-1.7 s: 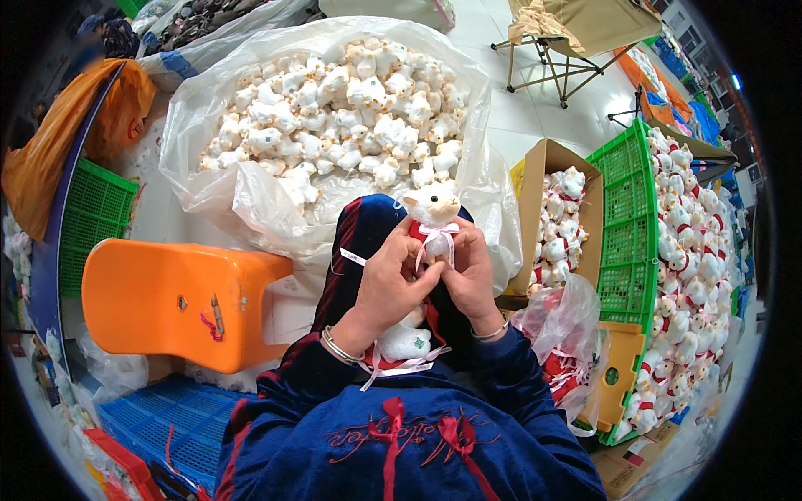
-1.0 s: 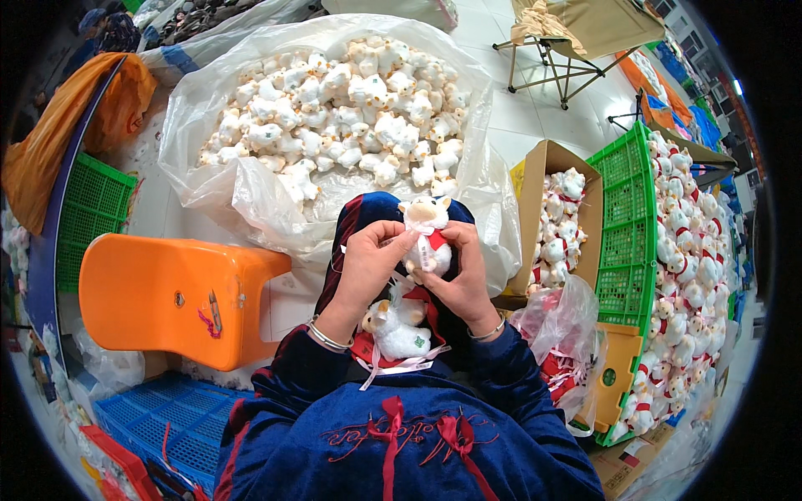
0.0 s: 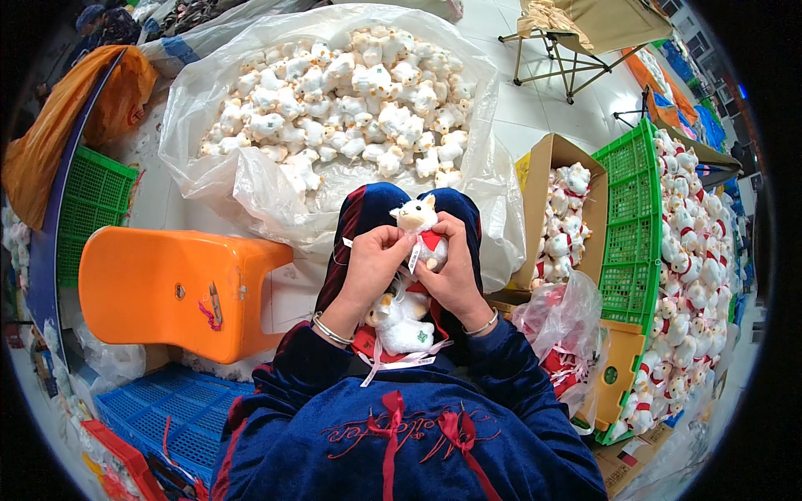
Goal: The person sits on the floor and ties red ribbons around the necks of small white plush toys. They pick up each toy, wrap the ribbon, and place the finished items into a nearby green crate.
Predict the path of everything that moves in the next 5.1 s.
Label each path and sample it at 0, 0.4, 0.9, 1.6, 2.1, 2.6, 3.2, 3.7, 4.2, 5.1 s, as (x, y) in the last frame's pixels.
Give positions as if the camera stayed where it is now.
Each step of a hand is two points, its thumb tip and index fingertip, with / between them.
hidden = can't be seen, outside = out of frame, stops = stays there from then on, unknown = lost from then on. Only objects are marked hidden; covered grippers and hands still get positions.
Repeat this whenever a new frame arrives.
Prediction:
white plush lamb with red cape and bow: (422, 230) (421, 229) (441, 234) (445, 232) (447, 250) (433, 224) (429, 223) (444, 222) (453, 222) (467, 218)
left hand: (414, 235)/(414, 241) (418, 238)/(419, 243) (435, 272)/(437, 231) (445, 268)/(437, 233) (438, 290)/(447, 273) (442, 266)/(443, 262) (415, 232)/(407, 227) (436, 237)/(428, 239) (451, 246)/(443, 247) (461, 247)/(452, 249)
right hand: (415, 262)/(434, 226) (414, 253)/(432, 222) (434, 262)/(457, 221) (436, 245)/(446, 218) (436, 265)/(434, 215) (431, 270)/(437, 214) (430, 257)/(449, 221) (471, 235)/(474, 238) (474, 237)/(473, 240) (482, 230)/(481, 234)

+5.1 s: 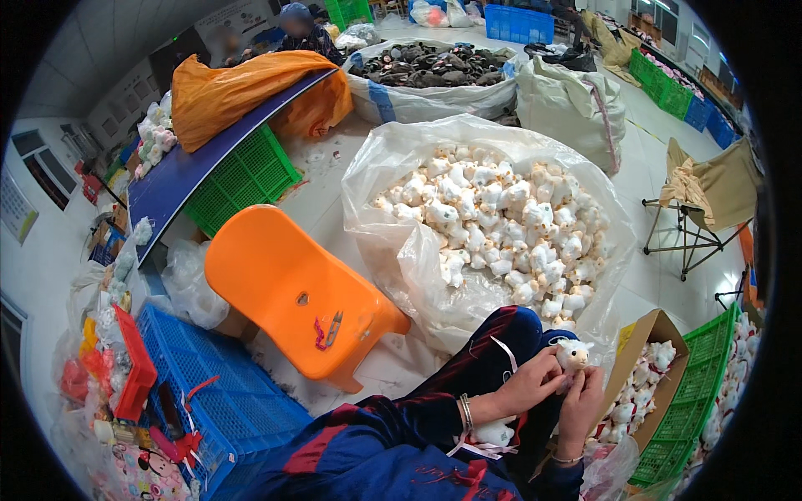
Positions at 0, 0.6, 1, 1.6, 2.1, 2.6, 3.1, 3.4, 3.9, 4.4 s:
white plush lamb with red cape and bow: (573, 359) (558, 357) (553, 356) (555, 357) (668, 360) hidden hidden hidden hidden hidden
white plush lamb with yellow horns: (494, 433) (494, 433) (494, 433) (494, 433) (494, 433) (494, 433) (494, 433) (494, 433) (487, 412) (519, 401)
red cape with pale ribbon ties: (537, 408) (537, 408) (537, 408) (537, 408) (537, 408) (531, 394) (557, 380) (573, 355) (531, 310) (517, 318)
left hand: (562, 379)/(555, 378) (552, 374)/(545, 372) (552, 371)/(536, 371) (549, 363)/(539, 366) (526, 336)/(534, 332) (503, 324)/(508, 328) (532, 369)/(531, 371) (548, 380)/(551, 363) (508, 306)/(516, 301) (504, 308)/(509, 309)
right hand: (582, 371)/(580, 374) (571, 365)/(570, 368) (564, 365)/(565, 368) (536, 381)/(565, 353) (650, 386)/(669, 382) (520, 403)/(532, 409) (568, 373)/(558, 381) (567, 356)/(559, 358) (484, 421)/(501, 417) (512, 417)/(524, 374)

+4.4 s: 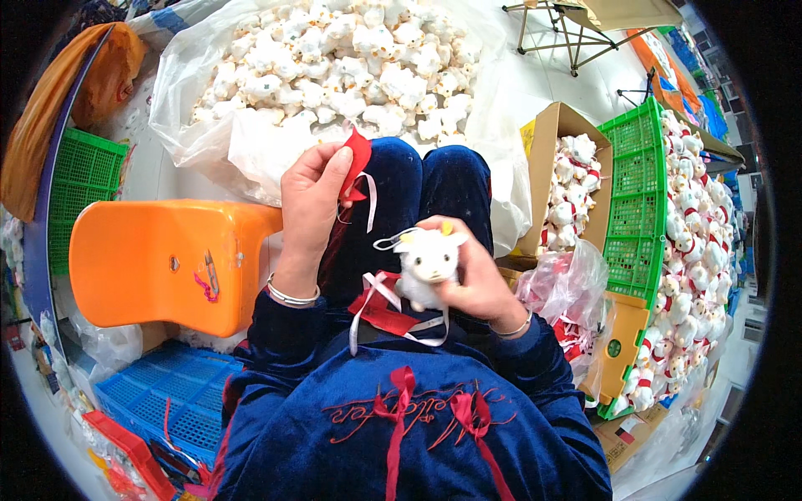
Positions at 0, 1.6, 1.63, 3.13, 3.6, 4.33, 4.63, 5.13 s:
white plush lamb with yellow horns: (427, 263) (428, 225) (430, 225) (423, 175) stops
red cape with pale ribbon ties: (355, 163) (458, 208) (459, 208) (398, 188) (452, 168) (415, 179) (415, 174) (428, 166)
left hand: (350, 154)/(358, 152) (430, 232)/(434, 208) (431, 232)/(435, 208) (414, 198)/(414, 181) (419, 180)/(408, 184) (421, 178)/(415, 173) stops
right hand: (432, 281)/(420, 222) (465, 198)/(449, 207) (465, 198)/(450, 207) (442, 174)/(447, 178) (441, 174)/(449, 176) (434, 175)/(439, 169) stops

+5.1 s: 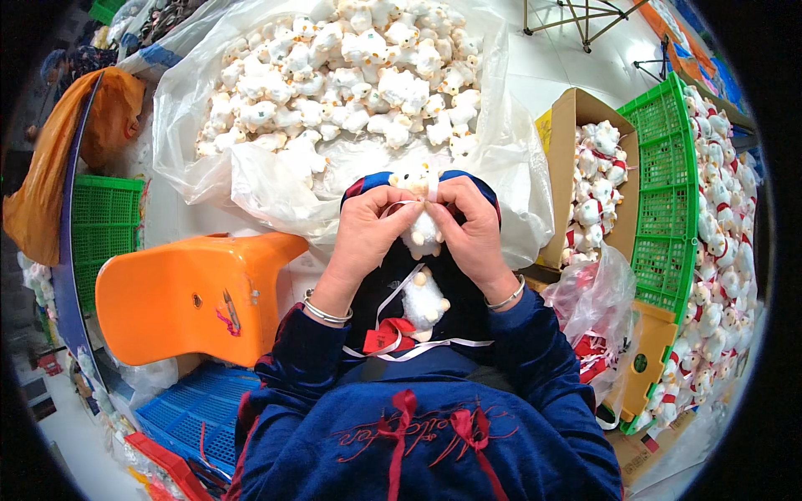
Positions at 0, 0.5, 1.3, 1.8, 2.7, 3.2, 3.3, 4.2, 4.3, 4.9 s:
left hand: (416, 207)/(416, 204) (412, 199)/(412, 195) (427, 193)/(426, 183) (426, 192)/(423, 187) (426, 190)/(426, 183) (423, 189)/(423, 181) (423, 190)/(423, 181) (422, 207)/(420, 199) (421, 208)/(418, 200) (416, 213)/(417, 203)
right hand: (428, 207)/(433, 200) (424, 209)/(426, 202) (436, 196)/(425, 178) (461, 158)/(460, 170) (465, 221)/(457, 223) (432, 193)/(440, 191) (430, 191)/(440, 185) (462, 161)/(453, 167) (460, 156)/(452, 173) (430, 211)/(436, 195)

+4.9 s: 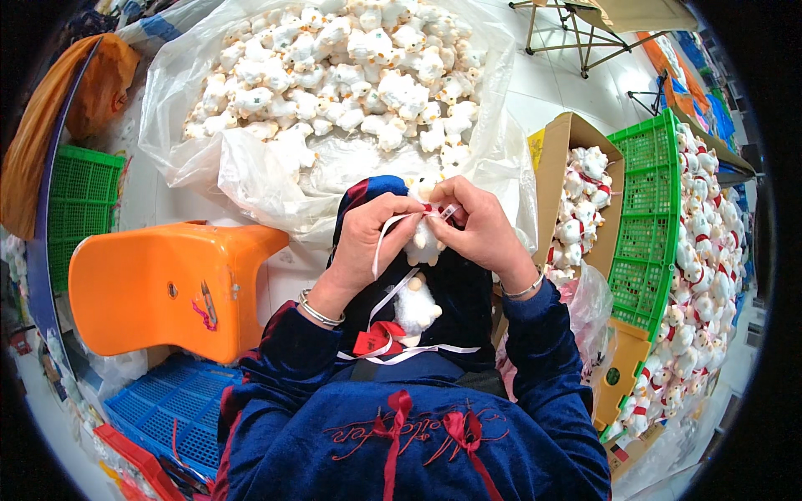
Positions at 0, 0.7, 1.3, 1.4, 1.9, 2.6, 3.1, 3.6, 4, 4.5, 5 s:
white plush lamb with yellow horns: (425, 227) (431, 224) (439, 224) (439, 224) (443, 223) stops
red cape with pale ribbon ties: (432, 212) (435, 207) (439, 205) (441, 205) (453, 211) (452, 209) (448, 206) (449, 203) (459, 213) (461, 215) (452, 206)
left hand: (417, 220)/(419, 210) (435, 215)/(430, 223) (439, 212)/(434, 211) (441, 212)/(437, 208) (445, 215)/(446, 210) stops
right hand: (431, 219)/(438, 204) (438, 216)/(440, 204) (450, 202)/(448, 206) (450, 202)/(448, 206) (466, 198)/(457, 205) (459, 210)/(456, 223) (455, 205)/(461, 204) (458, 199)/(462, 207) (495, 176)/(478, 185) (469, 216)/(464, 219) (456, 212)/(452, 199)

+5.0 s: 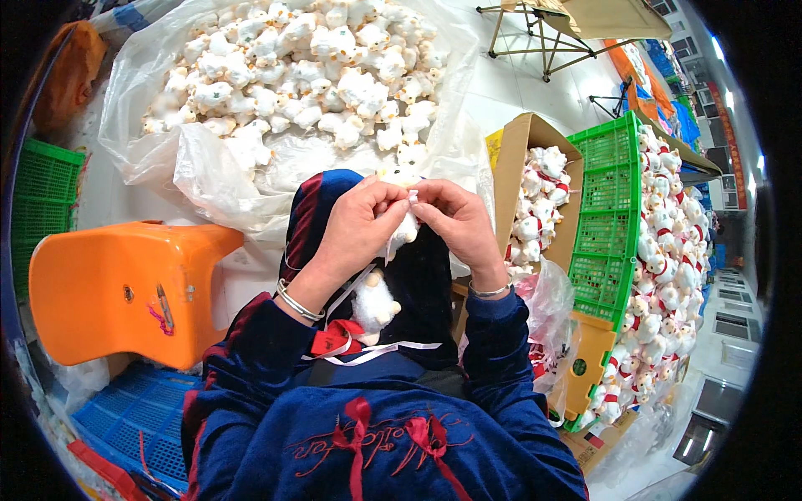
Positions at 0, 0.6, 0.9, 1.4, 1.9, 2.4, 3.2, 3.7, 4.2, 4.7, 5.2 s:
red cape with pale ribbon ties: (411, 200) (414, 211) (416, 215) (414, 206) (407, 202) (406, 202) (406, 202) (407, 201) (405, 205) (403, 210) (392, 214)
left hand: (405, 206)/(406, 202) (404, 215)/(406, 210) (406, 219)/(408, 216) (408, 218)/(404, 216) (405, 204)/(400, 205) (407, 200)/(400, 205) (404, 202)/(401, 206) (403, 204)/(399, 205) (403, 212)/(398, 213) stops
right hand: (415, 207)/(411, 194) (420, 199)/(421, 198) (419, 195)/(418, 200) (416, 193)/(419, 200) (409, 197)/(409, 193) (413, 204)/(413, 203) (414, 200)/(417, 199) (413, 206)/(416, 202) (413, 214)/(414, 209) stops

